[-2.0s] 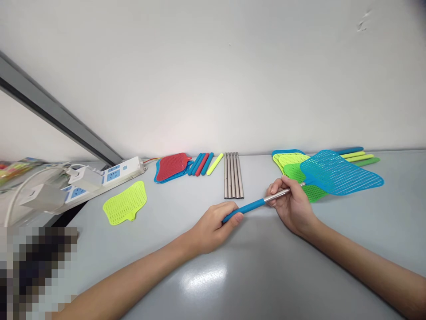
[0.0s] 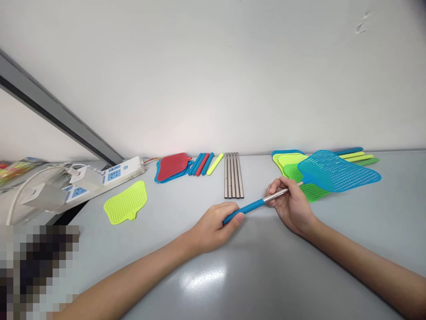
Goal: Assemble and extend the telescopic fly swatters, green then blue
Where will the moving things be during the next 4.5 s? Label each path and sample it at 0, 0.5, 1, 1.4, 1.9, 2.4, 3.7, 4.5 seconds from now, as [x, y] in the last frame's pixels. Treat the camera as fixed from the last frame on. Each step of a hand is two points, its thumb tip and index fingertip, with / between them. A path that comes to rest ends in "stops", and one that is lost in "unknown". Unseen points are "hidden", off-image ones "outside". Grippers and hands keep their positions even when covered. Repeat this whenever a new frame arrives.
blue telescopic fly swatter: [287, 190] [287, 190] [287, 190] [287, 191] [287, 189] [286, 190] [255, 173] [257, 185]
left hand: [243, 216]/[233, 227] [243, 216]/[233, 227] [244, 216]/[232, 226] [244, 216]/[232, 226] [242, 215]/[234, 223] [241, 213]/[239, 219] [234, 214]/[234, 232] [235, 217]/[235, 238]
right hand: [280, 177]/[278, 192] [280, 177]/[277, 191] [280, 177]/[277, 192] [280, 177]/[277, 192] [280, 177]/[275, 191] [278, 176]/[274, 191] [248, 145]/[260, 162] [256, 158]/[260, 178]

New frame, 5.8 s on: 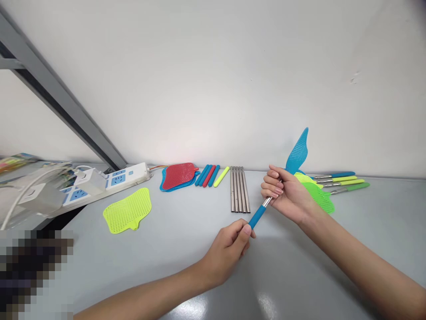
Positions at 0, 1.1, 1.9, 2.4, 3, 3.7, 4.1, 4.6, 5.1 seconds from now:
blue telescopic fly swatter: [274, 191] [276, 189] [278, 195] [279, 202] [281, 206] [282, 202] [283, 199] [285, 194] [287, 195]
left hand: [249, 227]/[255, 240] [247, 225]/[253, 241] [249, 230]/[239, 249] [252, 236]/[241, 258] [255, 239]/[241, 259] [253, 233]/[246, 260] [252, 229]/[247, 252] [252, 229]/[249, 244] [257, 232]/[256, 249]
right hand: [270, 166]/[279, 178] [275, 162]/[283, 174] [277, 165]/[288, 189] [280, 172]/[287, 196] [281, 177]/[289, 202] [278, 175]/[287, 196] [281, 172]/[287, 188] [319, 155]/[298, 174] [325, 157]/[305, 189]

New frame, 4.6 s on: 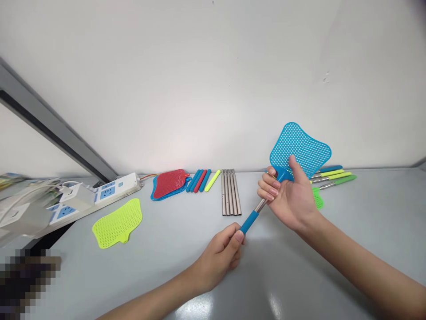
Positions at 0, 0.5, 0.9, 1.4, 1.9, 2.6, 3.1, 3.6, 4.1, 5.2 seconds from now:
blue telescopic fly swatter: [270, 194] [272, 195] [272, 195] [269, 208] [268, 208] [271, 213] [269, 207] [267, 214] [262, 216] [256, 219]
left hand: [241, 232]/[240, 247] [246, 234]/[247, 251] [246, 230]/[240, 244] [246, 230]/[232, 255] [248, 232]/[244, 257] [255, 236]/[254, 259] [253, 225]/[251, 249] [253, 236]/[247, 260] [253, 229]/[261, 256] [253, 238]/[260, 254]
right hand: [297, 154]/[279, 174] [303, 155]/[288, 188] [307, 161]/[287, 190] [296, 178]/[281, 202] [286, 171]/[280, 196] [286, 172]/[282, 199] [289, 171]/[281, 200] [277, 175]/[275, 201] [272, 175]/[270, 201] [255, 182]/[254, 201]

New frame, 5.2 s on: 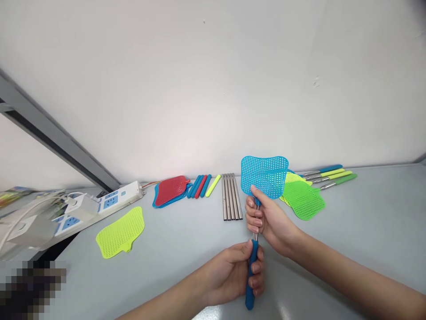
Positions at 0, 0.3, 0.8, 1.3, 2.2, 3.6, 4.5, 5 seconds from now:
blue telescopic fly swatter: [256, 223] [256, 226] [255, 228] [255, 228] [249, 225] [243, 229] [244, 238] [247, 242]
left hand: [254, 243]/[262, 259] [257, 246]/[267, 265] [258, 252]/[267, 271] [258, 251]/[267, 269] [249, 236]/[265, 248] [241, 227]/[256, 240] [256, 245]/[272, 265] [262, 252]/[292, 287]
right hand: [254, 186]/[254, 205] [247, 189]/[246, 207] [245, 191]/[243, 212] [246, 191]/[243, 212] [237, 200]/[232, 223] [234, 205]/[226, 231] [230, 217]/[228, 244] [231, 219]/[235, 247]

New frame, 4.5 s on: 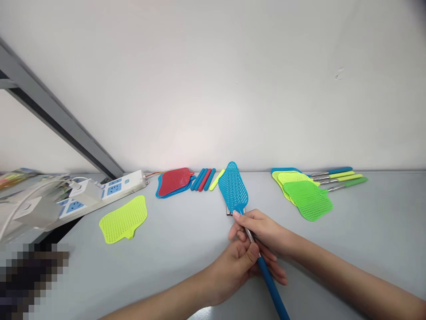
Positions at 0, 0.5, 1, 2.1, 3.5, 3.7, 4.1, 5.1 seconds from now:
blue telescopic fly swatter: [248, 234] [251, 238] [259, 227] [255, 220] [242, 245] [239, 248] [239, 250] [238, 254]
left hand: [260, 242]/[276, 263] [267, 249]/[297, 287] [280, 274]/[304, 310] [264, 247]/[271, 273] [278, 271]/[302, 294] [282, 276]/[304, 289] [285, 278]/[304, 291] [284, 289]/[301, 290]
right hand: [235, 212]/[231, 239] [236, 214]/[239, 242] [242, 191]/[246, 220] [251, 182]/[248, 196] [228, 220]/[233, 247] [227, 229]/[231, 253] [225, 231]/[230, 255] [227, 233]/[226, 264]

